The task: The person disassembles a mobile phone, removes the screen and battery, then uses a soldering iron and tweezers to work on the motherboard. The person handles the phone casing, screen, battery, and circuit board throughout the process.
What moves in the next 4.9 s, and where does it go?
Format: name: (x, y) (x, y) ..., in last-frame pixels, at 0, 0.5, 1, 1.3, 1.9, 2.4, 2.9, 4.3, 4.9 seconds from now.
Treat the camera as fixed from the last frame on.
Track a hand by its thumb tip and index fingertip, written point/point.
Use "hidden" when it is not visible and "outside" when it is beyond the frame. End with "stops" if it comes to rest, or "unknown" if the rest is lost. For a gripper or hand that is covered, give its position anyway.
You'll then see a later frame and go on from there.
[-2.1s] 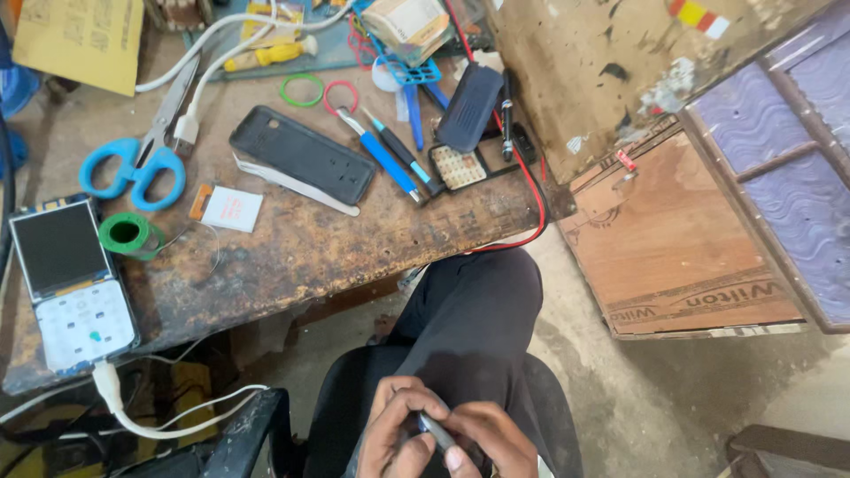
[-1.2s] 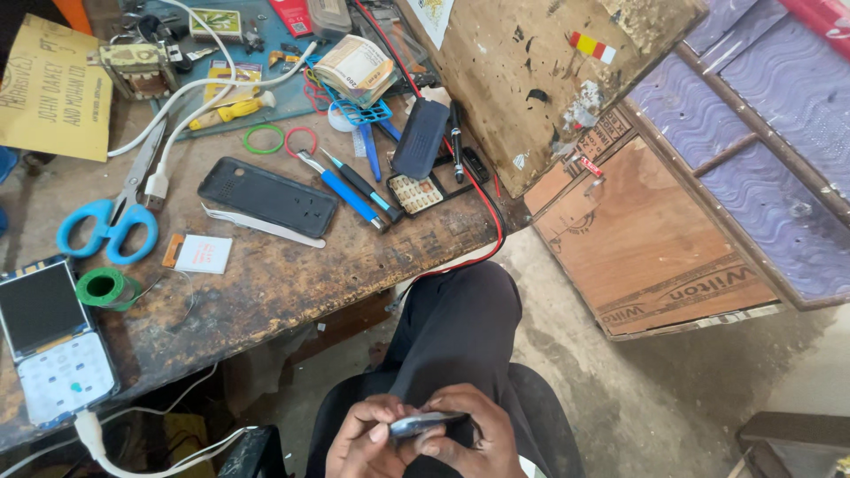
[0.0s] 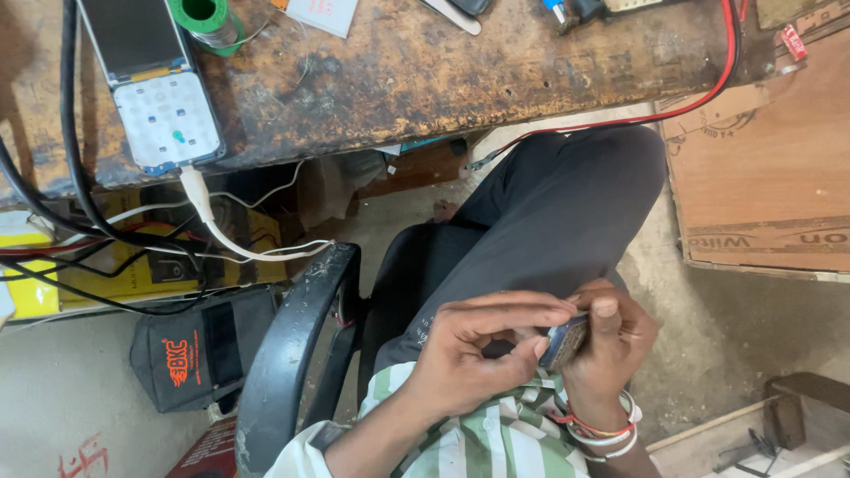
dark blue phone front casing with keypad: (568, 341) (576, 350) (590, 363) (600, 363) (542, 395) (543, 330) (556, 438) (547, 470) (544, 457)
grey phone inner frame: (555, 341) (565, 348) (582, 360) (594, 360) (529, 395) (529, 321) (549, 440) (538, 470) (535, 455)
left hand: (540, 348)/(562, 314) (549, 353)/(566, 331) (561, 379)/(579, 347) (566, 401)/(569, 347) (554, 350)/(538, 320) (554, 364)/(542, 287) (564, 438)/(562, 387) (564, 445)/(552, 415) (563, 410)/(553, 403)
right hand: (605, 305)/(573, 309) (613, 298)/(589, 317) (628, 305)/(611, 318) (660, 324)/(610, 318) (620, 395)/(551, 300) (597, 324)/(556, 295) (608, 439)/(613, 396) (585, 439)/(606, 423) (560, 458)/(599, 475)

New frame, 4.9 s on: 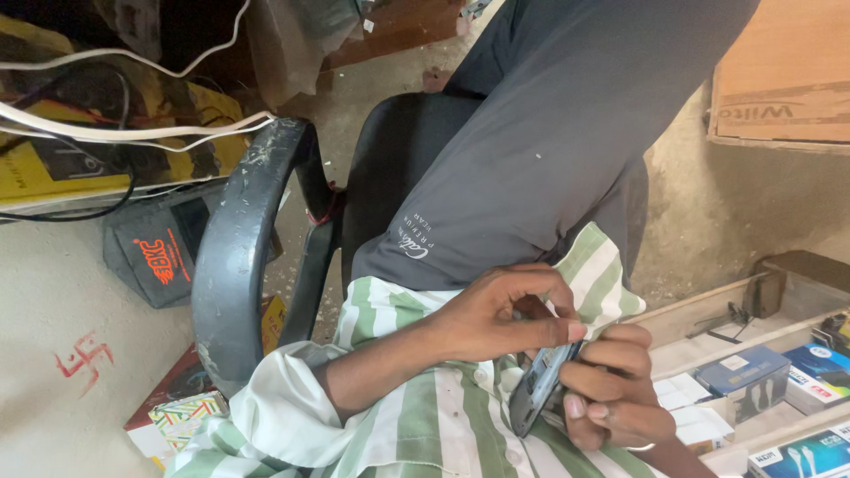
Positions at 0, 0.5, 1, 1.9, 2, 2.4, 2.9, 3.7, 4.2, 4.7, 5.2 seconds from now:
dark blue phone front casing with keypad: (550, 386) (554, 375) (566, 372) (566, 376) (587, 350) (577, 320) (544, 297) (552, 302) (577, 314) (663, 247) (669, 249)
grey phone inner frame: (539, 385) (542, 375) (554, 375) (554, 378) (573, 348) (566, 320) (536, 295) (547, 278) (525, 270) (491, 202) outside
blue phone circuit board: hidden hidden hidden hidden hidden hidden hidden hidden (569, 314) (661, 243) (669, 245)
left hand: (574, 336)/(562, 328) (574, 323)/(562, 319) (571, 367)/(589, 313) (570, 375)/(580, 327) (574, 374)/(581, 322) (553, 365)/(579, 284) (530, 310)/(553, 270) (535, 313)/(537, 262) (495, 274)/(525, 239) (438, 220)/(459, 181) outside
right hand: (568, 386)/(614, 405) (559, 435)/(577, 445) (565, 380)/(594, 304) (565, 377)/(593, 321) (578, 385)/(651, 304) (568, 350)/(599, 280) (529, 307)/(562, 267) (526, 324)/(551, 299) (549, 348)/(592, 321) (666, 302)/(746, 247) (671, 296)/(757, 236)

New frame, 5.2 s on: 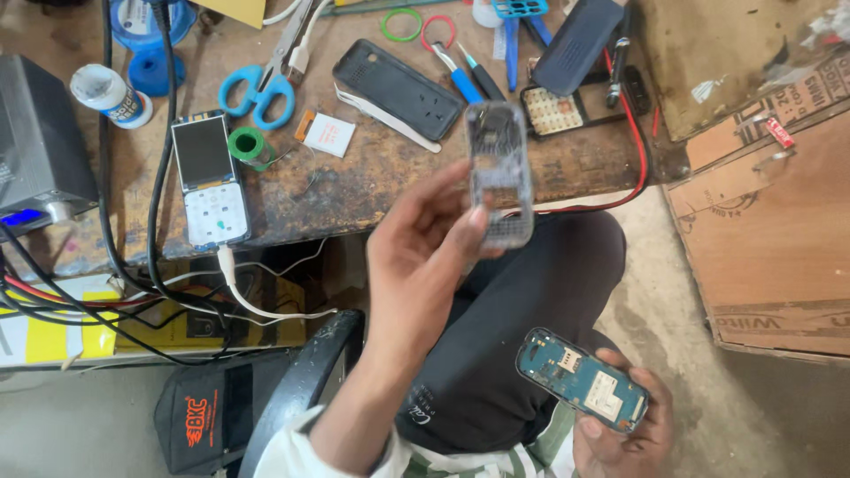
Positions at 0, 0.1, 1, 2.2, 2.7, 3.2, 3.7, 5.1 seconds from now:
dark blue phone front casing with keypad: (582, 384) (586, 389) (547, 378) (447, 337) (428, 336) (489, 368) (484, 361) (480, 347)
grey phone inner frame: (499, 174) (544, 113) (533, 114) stops
blue phone circuit board: (582, 381) (586, 386) (547, 375) (441, 333) (425, 337) (487, 366) (481, 360) (476, 346)
left hand: (475, 220)/(465, 170) (531, 147)/(518, 99) (546, 437)/(552, 311) (449, 330)/(422, 276) (422, 323)/(400, 298) (498, 404)/(474, 311) (487, 388)/(469, 308) (487, 381)/(465, 296)
right hand: (588, 420)/(634, 376) (590, 424)/(641, 381) (560, 414)/(590, 345) (476, 387)/(472, 365) (468, 391)/(464, 358) (525, 353)/(527, 331) (514, 369)/(513, 344) (509, 382)/(507, 349)

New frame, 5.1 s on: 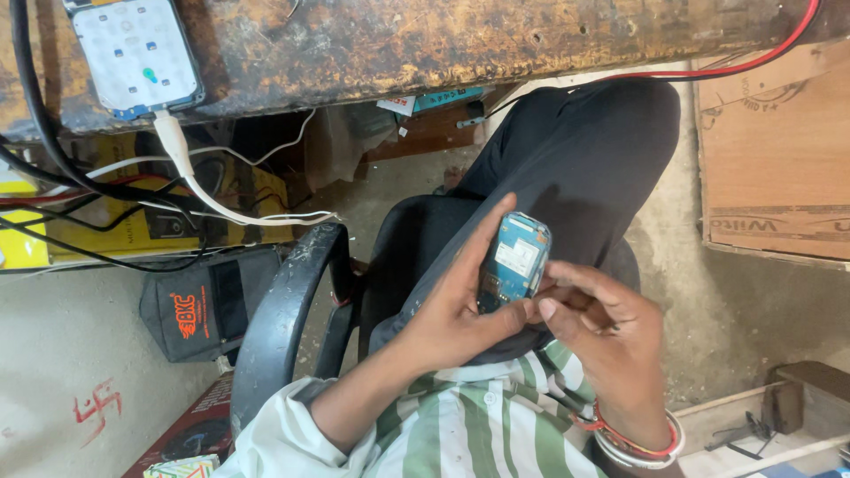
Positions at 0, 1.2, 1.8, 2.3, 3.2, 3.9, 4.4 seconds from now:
dark blue phone front casing with keypad: (519, 267) (572, 250) (625, 270) (640, 282) (658, 298) (549, 264) (614, 241)
blue phone circuit board: (514, 264) (492, 279) (503, 313) (503, 321) (521, 300) (507, 278) (508, 276)
left hand: (531, 310)/(510, 201) (479, 298)/(528, 231) (471, 304)/(518, 333) (475, 300)/(556, 313) (487, 327)/(550, 271) (506, 319)/(528, 259) (504, 321)/(537, 270)
right hand: (549, 310)/(549, 269) (606, 280)/(617, 254) (656, 262)/(701, 221) (660, 281)/(718, 303) (687, 312)/(748, 331) (553, 280)/(563, 237) (628, 259)/(647, 208)

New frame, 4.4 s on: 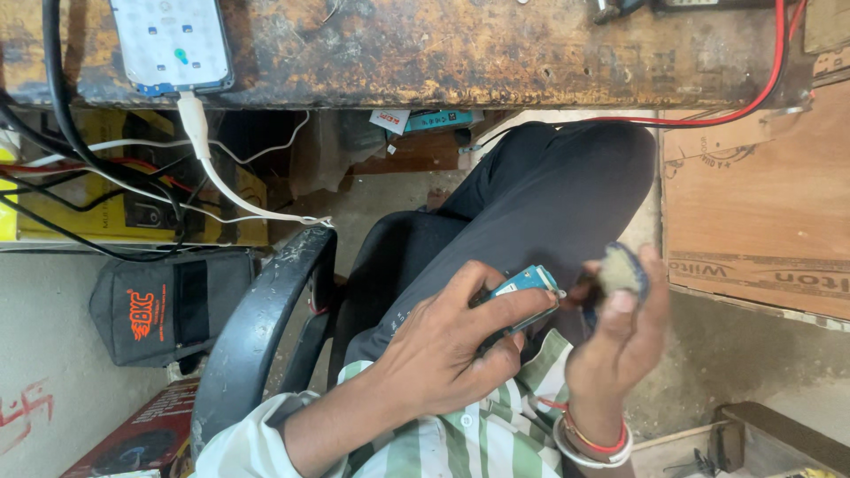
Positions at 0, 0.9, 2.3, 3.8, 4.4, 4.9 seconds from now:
dark blue phone front casing with keypad: (618, 276) (762, 22) (751, 21) stops
blue phone circuit board: (518, 301) (451, 283) (421, 246) (409, 241) (430, 248) (437, 256)
small white-edged phone screen: hidden (436, 316) (448, 278) (658, 170) (799, 33) (814, 50)
left hand: (511, 345)/(547, 298) (433, 267)/(460, 254) (385, 244)/(427, 188) (373, 219)/(419, 196) (394, 236)/(424, 183) (427, 307)/(389, 219)
right hand: (629, 295)/(646, 249) outside (475, 279)/(467, 253) (662, 188)/(693, 181) (805, 101)/(811, 74) (539, 274)/(508, 222)

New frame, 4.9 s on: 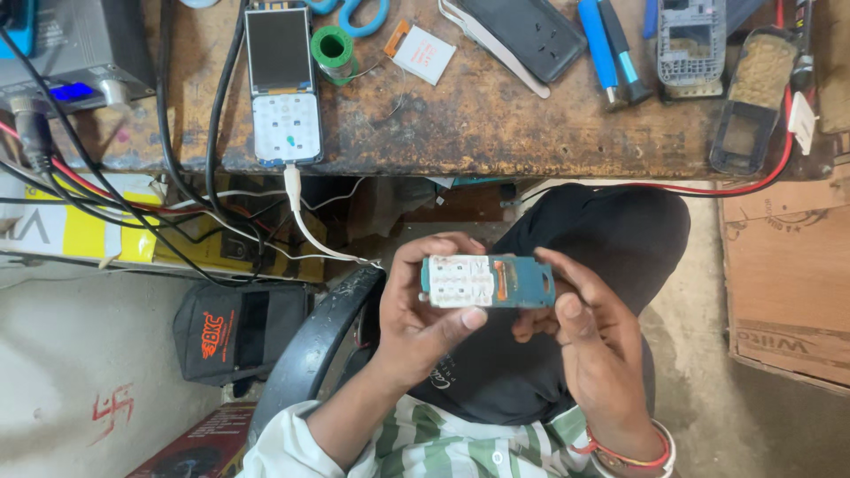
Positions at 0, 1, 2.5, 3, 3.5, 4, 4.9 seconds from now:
blue phone circuit board: (486, 281) (484, 130) (498, 123) stops
black-handled soldering iron: hidden hidden hidden hidden (673, 184) (700, 167) (680, 182)
curved silver tweezers: (491, 46) (491, 46) (491, 46) (491, 46) (491, 46) (512, 52) (397, 75)
left hand: (479, 318)/(451, 250) (449, 166)/(441, 71) (506, 239)/(484, 145) (235, 428)/(152, 443) (503, 122)/(500, 58) (469, 23)/(479, 22) (423, 75)/(401, 14)
right hand: (570, 298)/(544, 257) (571, 102)/(599, 52) unknown

